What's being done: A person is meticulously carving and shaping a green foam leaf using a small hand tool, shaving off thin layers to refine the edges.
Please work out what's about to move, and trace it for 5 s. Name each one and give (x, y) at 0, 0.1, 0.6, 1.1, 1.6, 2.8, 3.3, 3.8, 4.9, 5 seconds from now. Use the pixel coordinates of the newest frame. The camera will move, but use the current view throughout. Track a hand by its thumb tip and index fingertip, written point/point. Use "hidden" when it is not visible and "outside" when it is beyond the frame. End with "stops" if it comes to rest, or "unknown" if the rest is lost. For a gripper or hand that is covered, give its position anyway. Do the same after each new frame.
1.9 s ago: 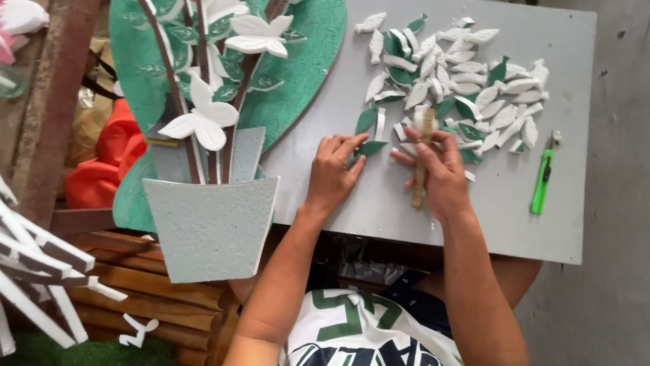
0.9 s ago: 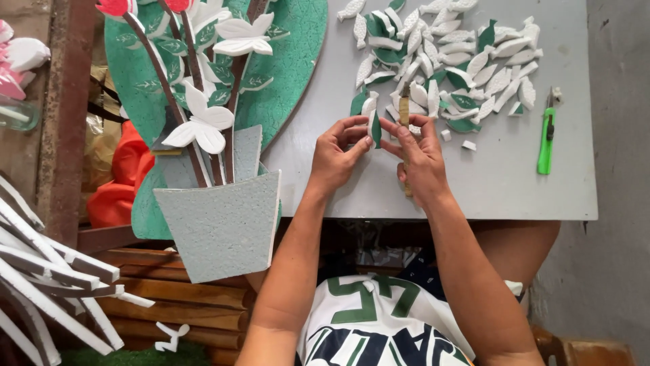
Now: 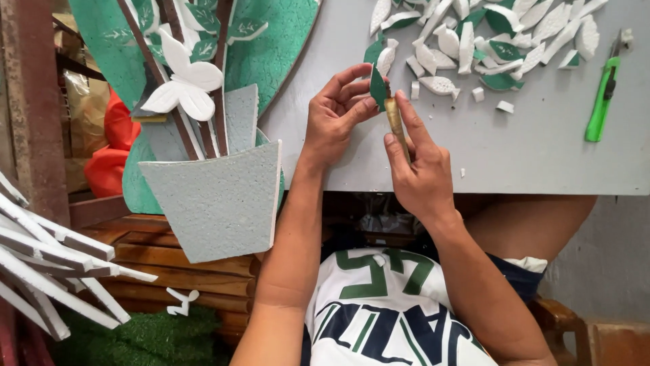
wooden-handled carving knife: (399, 134) (396, 135) (393, 132) (390, 127) (389, 127) (391, 137) (392, 140) (405, 160) (406, 145) (405, 145)
right hand: (392, 138)/(400, 93) (391, 137)/(398, 92) (384, 136)/(389, 92) (387, 134)/(391, 91) (385, 133)/(389, 91) (387, 143)/(390, 104) (389, 147)/(391, 108) (399, 133)/(395, 102) (396, 114)/(388, 87) (396, 114)/(388, 86)

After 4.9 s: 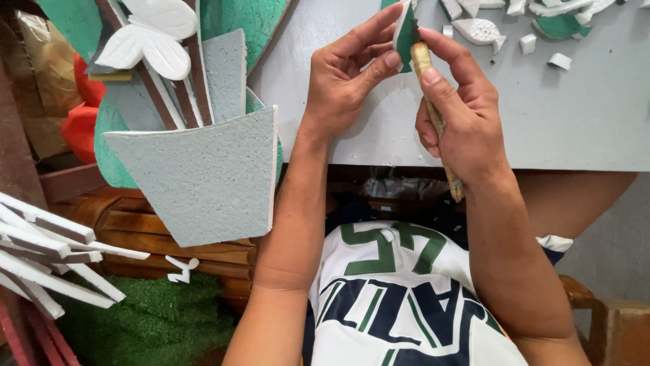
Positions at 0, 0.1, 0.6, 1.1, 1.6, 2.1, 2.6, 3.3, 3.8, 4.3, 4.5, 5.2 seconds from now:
wooden-handled carving knife: (435, 112) (435, 112) (434, 112) (432, 114) (427, 122) (432, 133) (444, 110) stops
right hand: (426, 70)/(417, 32) (426, 71)/(416, 31) (424, 72)/(415, 31) (421, 71)/(414, 34) (418, 83)/(411, 48) (424, 97)/(412, 63) (434, 71)/(432, 40) (428, 64)/(422, 37) (427, 69)/(416, 51) stops

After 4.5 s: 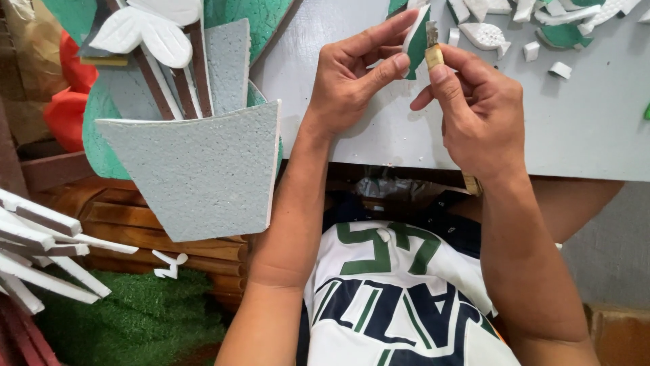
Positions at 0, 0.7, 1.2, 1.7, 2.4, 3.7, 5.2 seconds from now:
wooden-handled carving knife: (448, 106) (448, 108) (449, 111) (449, 116) (457, 122) (450, 120) (447, 121)
right hand: (435, 67)/(424, 48) (434, 71)/(424, 51) (434, 73)/(420, 54) (431, 82)/(416, 62) (442, 86)/(431, 65) (431, 87)/(418, 68) (431, 90)/(424, 63)

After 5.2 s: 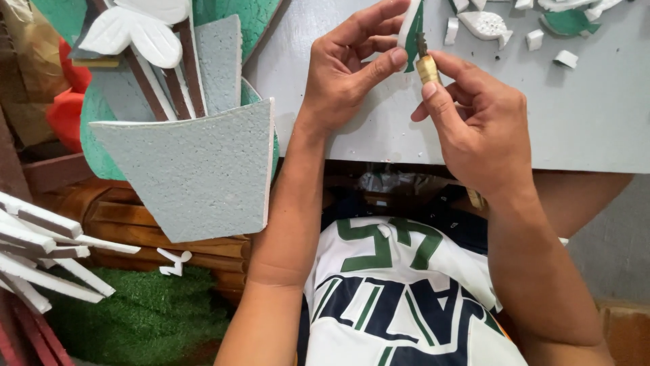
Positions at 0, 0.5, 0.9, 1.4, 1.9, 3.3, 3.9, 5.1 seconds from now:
wooden-handled carving knife: (445, 116) (446, 126) (454, 117) (450, 117) (466, 108) (436, 114) (440, 115) (446, 126)
left hand: (406, 57)/(403, 2) (407, 58)/(402, 5) (401, 53)/(405, 3) (404, 55)/(406, 7) (393, 44)/outside (398, 49)/outside (401, 51)/(400, 2) (405, 56)/(403, 8)
right hand: (428, 84)/(420, 56) (426, 97)/(418, 66) (440, 81)/(425, 58) (433, 85)/(420, 60) (455, 72)/(437, 57) (426, 87)/(417, 47) (425, 87)/(416, 46) (431, 96)/(419, 60)

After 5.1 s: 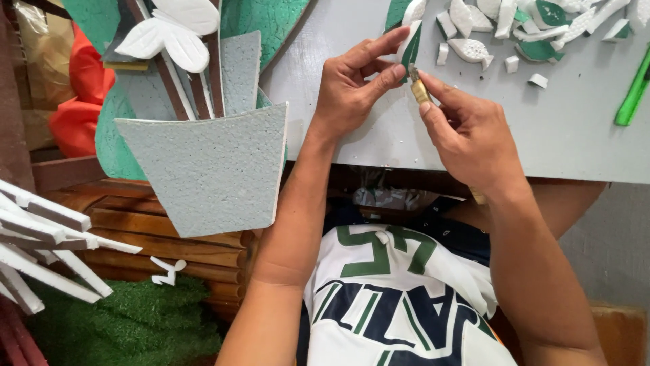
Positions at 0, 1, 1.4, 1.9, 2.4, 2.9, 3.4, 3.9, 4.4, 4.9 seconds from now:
wooden-handled carving knife: (440, 132) (429, 121) (425, 110) (426, 106) (427, 104) (426, 104) (434, 117) stops
right hand: (427, 106)/(416, 76) (419, 97)/(424, 58) (411, 93)/(415, 54) (410, 92)/(415, 53) (413, 90)/(416, 52) (414, 93)/(416, 54) (426, 89)/(424, 52) (424, 88)/(417, 54) (423, 93)/(420, 56) (428, 91)/(424, 56)

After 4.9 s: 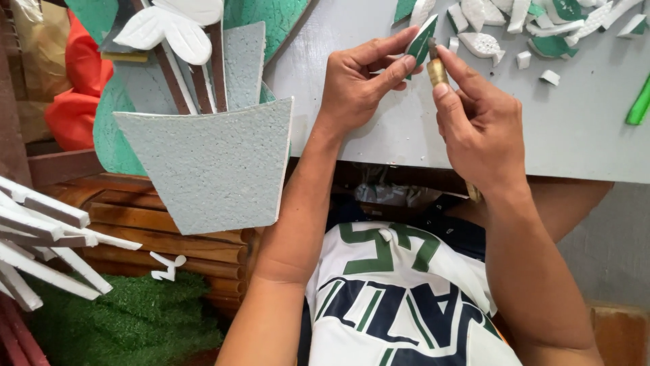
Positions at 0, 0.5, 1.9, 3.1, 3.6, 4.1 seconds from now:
wooden-handled carving knife: (449, 116) (449, 116) (449, 119) (425, 118) (426, 118) (431, 115)
left hand: (413, 65)/(413, 32) (415, 65)/(416, 32) (416, 67)/(416, 32) (405, 57)/(402, 18) (409, 58)/(404, 20) (406, 56)/(406, 27)
right hand: (441, 86)/(437, 50) (437, 86)/(434, 50) (436, 90)/(433, 53) (424, 86)/(423, 47) (425, 83)/(425, 44) (428, 83)/(425, 48)

